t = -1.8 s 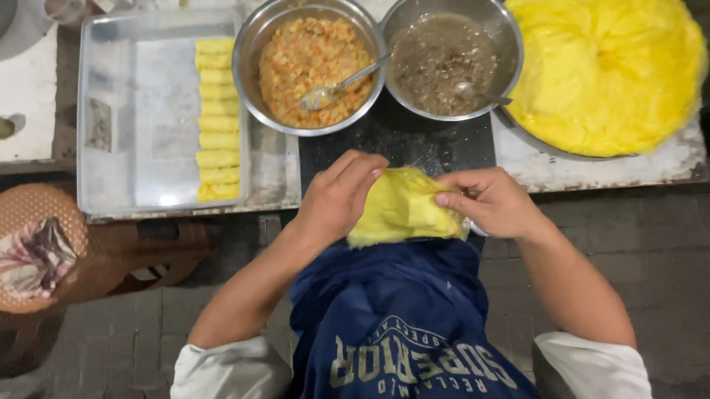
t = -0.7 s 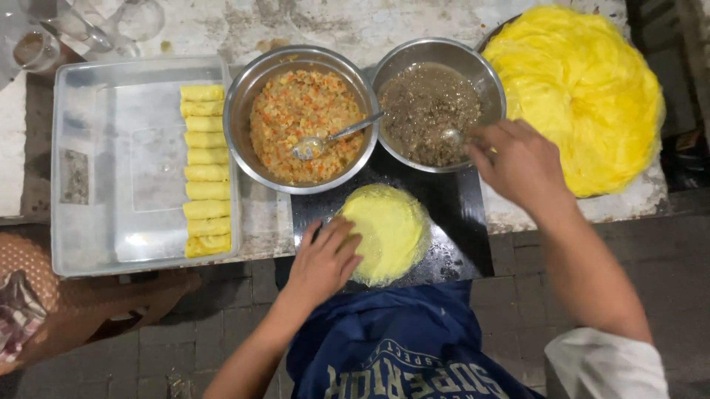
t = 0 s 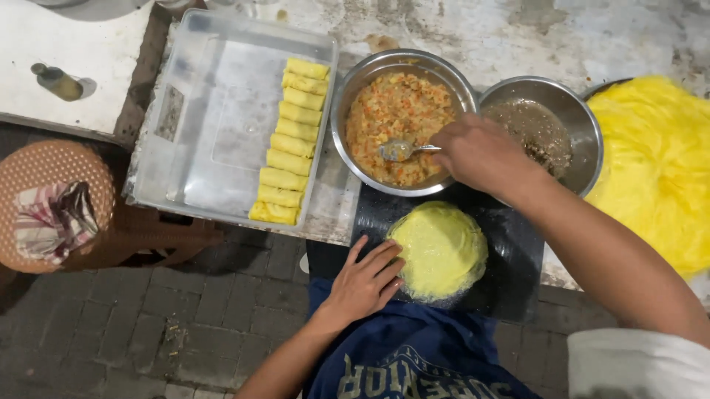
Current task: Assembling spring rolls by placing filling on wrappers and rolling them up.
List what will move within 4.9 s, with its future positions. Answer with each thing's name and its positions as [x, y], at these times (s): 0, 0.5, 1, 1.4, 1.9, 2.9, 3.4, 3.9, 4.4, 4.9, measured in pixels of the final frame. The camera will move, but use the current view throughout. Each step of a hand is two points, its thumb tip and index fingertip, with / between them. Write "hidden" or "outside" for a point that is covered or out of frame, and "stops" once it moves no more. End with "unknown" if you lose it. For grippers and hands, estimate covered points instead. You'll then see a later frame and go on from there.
metal spoon coated with vegetable filling: [413, 149] [400, 129] [394, 146] [391, 160] [412, 170] [454, 281] [459, 273] [472, 233] [455, 261] [452, 266]
left hand: [405, 278]/[406, 263] [400, 270]/[399, 251] [408, 229]/[384, 190] [406, 227]/[388, 192] [400, 231]/[382, 197] [443, 291]/[454, 276] [438, 287]/[447, 275] [431, 285]/[432, 281] [446, 281]/[452, 266] [454, 279]/[460, 265]
right hand: [433, 161]/[436, 151] [428, 133]/[421, 136] [417, 154]/[415, 161] [413, 169]/[416, 181] [424, 173]/[419, 177] [471, 294]/[467, 291] [477, 289]/[476, 295] [496, 253]/[485, 240] [474, 279]/[468, 266] [467, 288]/[461, 278]

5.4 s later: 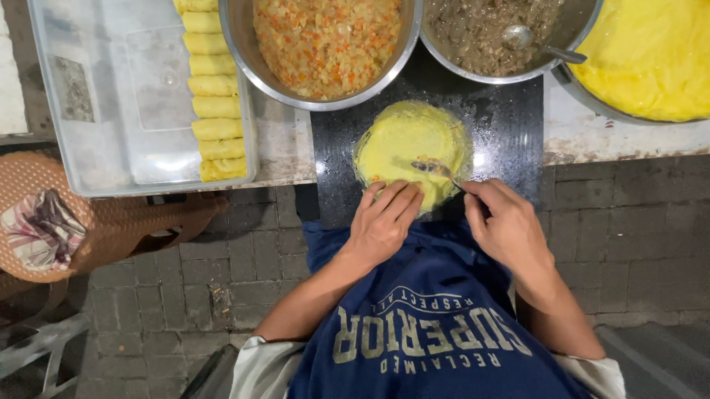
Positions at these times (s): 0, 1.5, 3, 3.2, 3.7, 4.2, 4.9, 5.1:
metal spoon coated with vegetable filling: [448, 175] [473, 188] [364, 57] stops
left hand: [418, 200]/[424, 192] [418, 194]/[424, 190] [404, 209]/[395, 189] [410, 203]/[404, 182] [402, 195]/[404, 177] [425, 187]/[427, 178] [419, 191]/[420, 187] [412, 195]/[415, 185]
right hand: [468, 195]/[460, 190] [488, 204]/[487, 196] [419, 172]/[413, 154] [411, 203]/[407, 175] [419, 200]/[421, 182] [427, 190]/[423, 188] [468, 119]/[468, 117] [353, 12]/[366, 3]

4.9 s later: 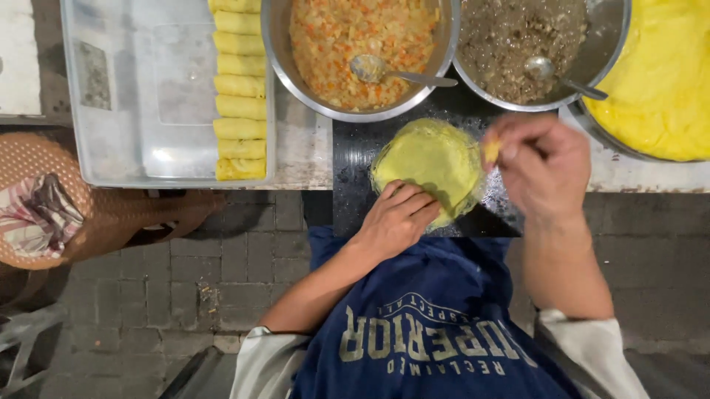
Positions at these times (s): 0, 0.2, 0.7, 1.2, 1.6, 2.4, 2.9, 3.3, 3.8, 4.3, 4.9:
metal spoon coated with meat filling: [564, 81] [564, 81] [553, 67] [567, 44] [552, 54] [541, 73] [537, 92] [536, 97] [543, 101] [473, 179] [441, 193]
left hand: [437, 207]/[439, 204] [431, 211]/[436, 201] [418, 209]/[423, 197] [419, 211]/[420, 195] [419, 210]/[421, 196] [422, 210]/[422, 196] [423, 211]/[423, 197] [424, 211]/[423, 197] [425, 212]/[425, 198] [408, 206]/[413, 194] [419, 202]/[422, 198]
right hand: [502, 145]/[503, 143] [414, 36]/[427, 28] [558, 61]/[580, 74] [616, 54]/[611, 40] [588, 64]/[575, 62] [574, 72]/[555, 73] [567, 93]/[554, 85] [570, 102]/[551, 94] [574, 99]/[559, 101] [494, 184]/[481, 178] [458, 202]/[451, 195]

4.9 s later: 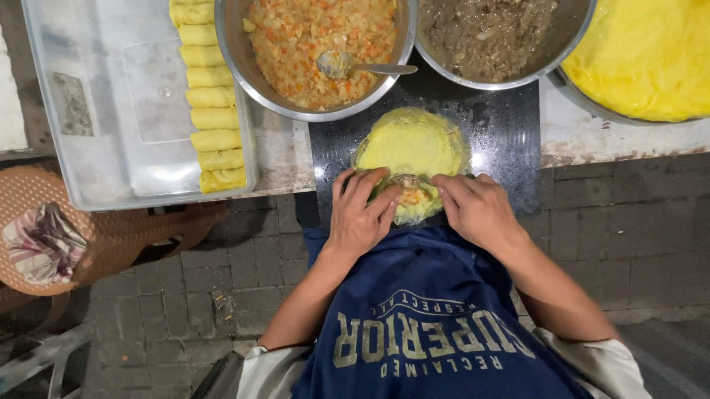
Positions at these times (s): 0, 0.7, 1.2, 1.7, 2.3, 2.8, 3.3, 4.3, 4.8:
metal spoon coated with meat filling: [424, 182] [433, 181] [450, 180] [451, 182] [450, 178] [455, 178] [454, 180] [552, 24] [528, 35]
left hand: [398, 193]/[400, 190] [422, 204]/[420, 192] [409, 194]/[413, 187] [398, 191]/[394, 178] [381, 187]/[387, 189] [378, 190]/[379, 188] [393, 174]/[397, 173] [339, 169]/[347, 173] [378, 186]/[385, 178]
right hand: [441, 189]/[433, 183] [455, 191]/[447, 183] [475, 192]/[467, 186] [472, 195]/[463, 188] [473, 189]/[464, 184] [482, 190]/[472, 186] [480, 189]/[468, 184] [589, 41]/[584, 22] [554, 36]/[578, 26]

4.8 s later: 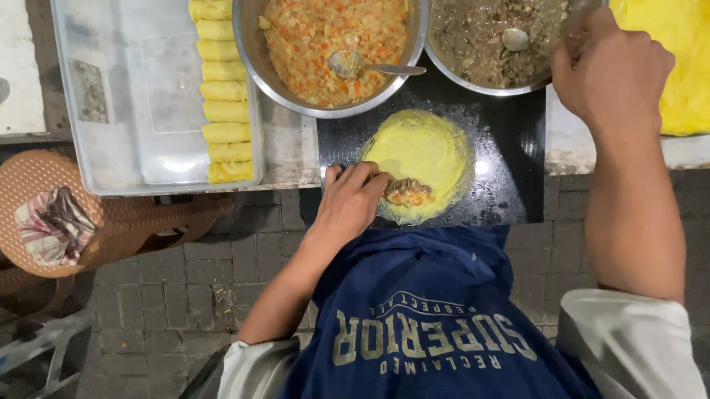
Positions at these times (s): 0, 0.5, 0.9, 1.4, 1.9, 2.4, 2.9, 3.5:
round yellow spring roll wrapper: [417, 166] [417, 166] [413, 162] [411, 159] [412, 154] [418, 147] [414, 148] [413, 152]
left hand: [381, 183]/[388, 176] [380, 189]/[381, 189] [401, 219]/[398, 210] [405, 208]/[401, 207] [395, 201]/[396, 197] [397, 165]/[398, 161] [389, 175]/[388, 168] [381, 187]/[381, 173]
right hand: [560, 44]/[584, 35] [462, 192]/[469, 186] [417, 214]/[418, 206] [412, 215]/[416, 206] [415, 198]/[420, 196] [404, 195]/[412, 180] [401, 188]/[408, 163] [425, 189]/[429, 168]

